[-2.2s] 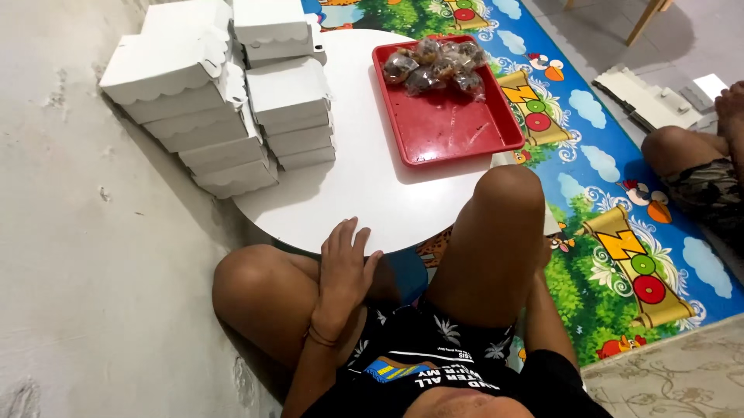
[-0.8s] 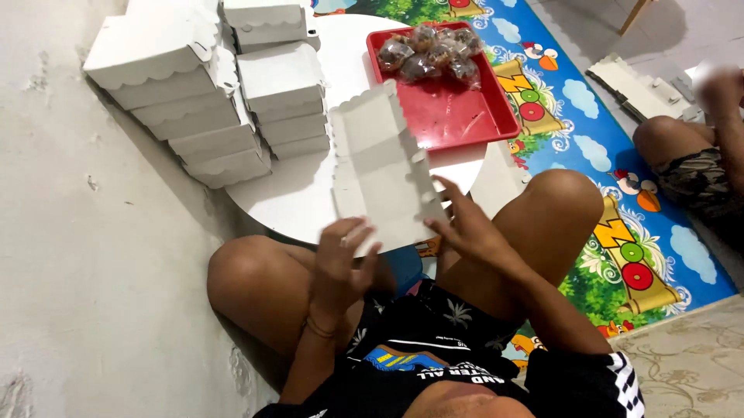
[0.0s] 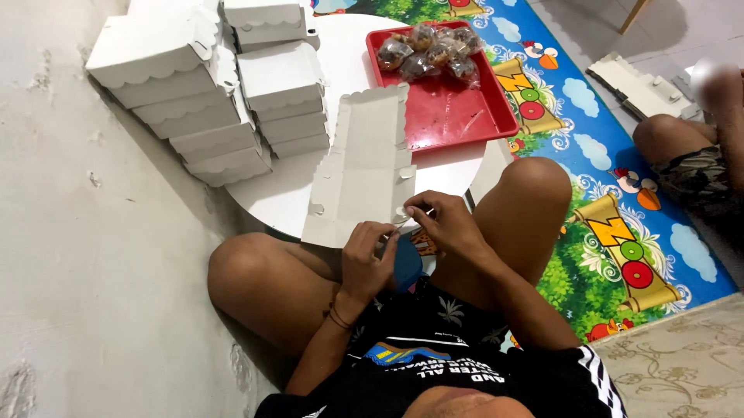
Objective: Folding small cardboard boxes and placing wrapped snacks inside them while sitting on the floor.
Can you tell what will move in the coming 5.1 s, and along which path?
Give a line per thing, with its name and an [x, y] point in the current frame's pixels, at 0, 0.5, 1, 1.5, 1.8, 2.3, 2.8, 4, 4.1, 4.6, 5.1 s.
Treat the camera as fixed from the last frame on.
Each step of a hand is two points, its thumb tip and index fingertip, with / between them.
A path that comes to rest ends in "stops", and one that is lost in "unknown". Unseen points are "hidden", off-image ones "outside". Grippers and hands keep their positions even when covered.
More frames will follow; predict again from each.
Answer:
left hand: [397, 234]/[397, 232] [381, 226]/[373, 213] [391, 232]/[388, 214] [390, 230]/[371, 201] [393, 231]/[380, 216] [386, 228]/[377, 222] [383, 231]/[374, 225] [385, 229]/[379, 217] stops
right hand: [406, 208]/[405, 202] [410, 216]/[405, 204] [395, 223]/[396, 195] [394, 223]/[400, 199] [394, 223]/[394, 200] [390, 231]/[389, 211] [387, 231]/[384, 213] [391, 224]/[392, 207] [393, 224]/[393, 206] [391, 221]/[398, 203] [390, 221]/[391, 212]

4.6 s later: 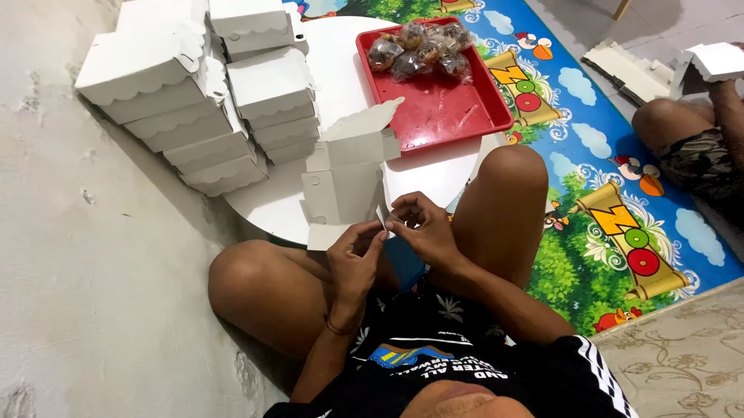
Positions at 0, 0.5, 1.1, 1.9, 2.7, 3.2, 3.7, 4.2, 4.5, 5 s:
white scalloped cardboard box: [348, 178] [347, 177] [342, 180] [350, 180] [367, 173] [383, 169] [390, 169] stops
left hand: [387, 231]/[382, 220] [384, 230]/[378, 220] [375, 234]/[371, 222] [372, 236]/[375, 221] [361, 228]/[364, 223] [357, 225]/[354, 219] [368, 225]/[362, 218] [369, 228]/[363, 221] [375, 229]/[369, 222] [379, 231]/[372, 224]
right hand: [388, 224]/[394, 204] [387, 224]/[387, 214] [379, 227]/[382, 223] [377, 237]/[377, 230] [419, 210]/[416, 192] [433, 197]/[449, 178] [383, 238]/[379, 238] [384, 230]/[377, 211] [385, 234]/[376, 207] [384, 234]/[379, 213]

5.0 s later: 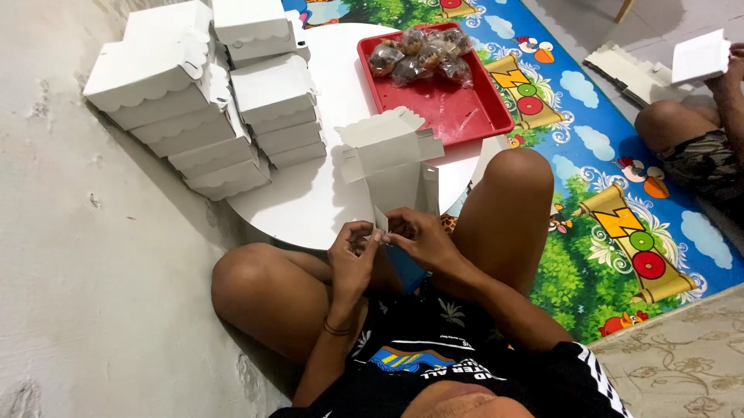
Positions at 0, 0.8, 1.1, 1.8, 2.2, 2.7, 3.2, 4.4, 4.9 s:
white scalloped cardboard box: [393, 170] [391, 170] [392, 169] [398, 166] [400, 166] [386, 170] [379, 167] stops
plastic-wrapped round snack: [429, 57] [429, 57] [429, 57] [429, 57] [429, 57] [429, 57] hidden [407, 67] [395, 216]
left hand: [380, 233]/[372, 227] [378, 235]/[369, 228] [379, 232]/[375, 226] [384, 236]/[383, 224] [389, 235]/[374, 216] [383, 236]/[366, 226] [371, 227]/[352, 212] stops

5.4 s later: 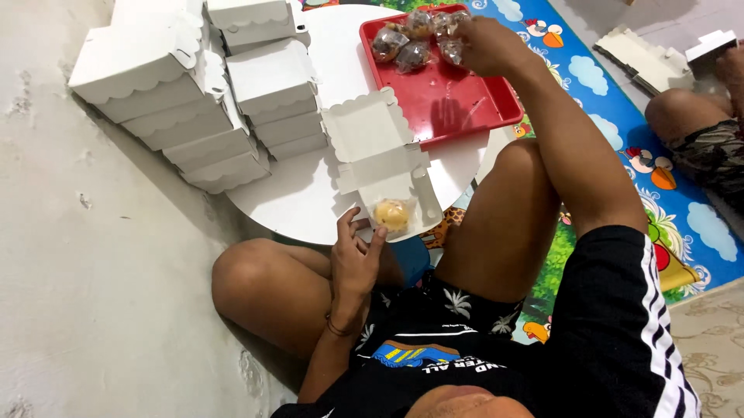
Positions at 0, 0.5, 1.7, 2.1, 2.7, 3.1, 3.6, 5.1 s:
white scalloped cardboard box: [381, 165] [383, 165] [388, 166] [388, 164] [382, 166] [374, 172] [374, 174] [371, 184]
left hand: [382, 228]/[357, 208] [384, 228]/[359, 208] [378, 202]/[354, 184] [361, 208]/[347, 183] [354, 207]/[351, 196] [344, 205]/[334, 194] [346, 204]/[340, 196] [347, 211]/[329, 207]
right hand: [462, 51]/[456, 42] [460, 78]/[448, 62] [366, 169]/[349, 164] [354, 180]/[350, 183] [362, 164]/[359, 164] [367, 183]/[357, 175] [361, 190]/[353, 183] [355, 212]/[351, 205]

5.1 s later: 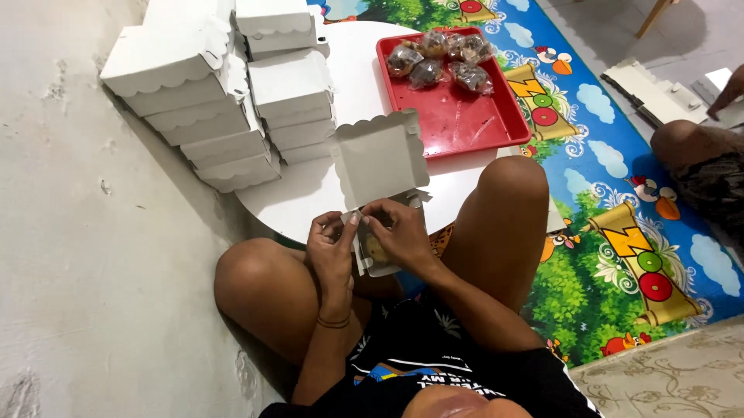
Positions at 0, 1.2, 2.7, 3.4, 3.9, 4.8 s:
left hand: [357, 217]/[339, 212] [358, 220]/[341, 217] [368, 223]/[354, 224] [360, 222]/[350, 220] stops

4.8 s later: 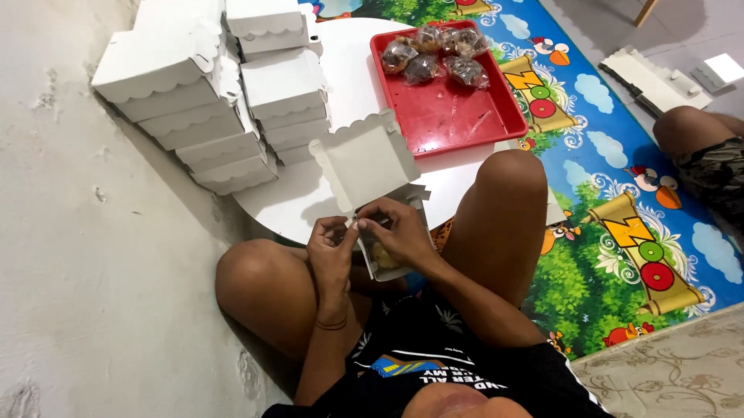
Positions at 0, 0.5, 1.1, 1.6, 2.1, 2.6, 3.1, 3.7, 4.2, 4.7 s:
left hand: [358, 222]/[344, 219] [353, 221]/[341, 218] [359, 222]/[345, 220] [362, 234]/[355, 223] [358, 233]/[352, 220] [357, 233]/[351, 222] [358, 231]/[359, 214] [359, 226]/[354, 231] [357, 225]/[348, 225] [351, 229]/[333, 215]

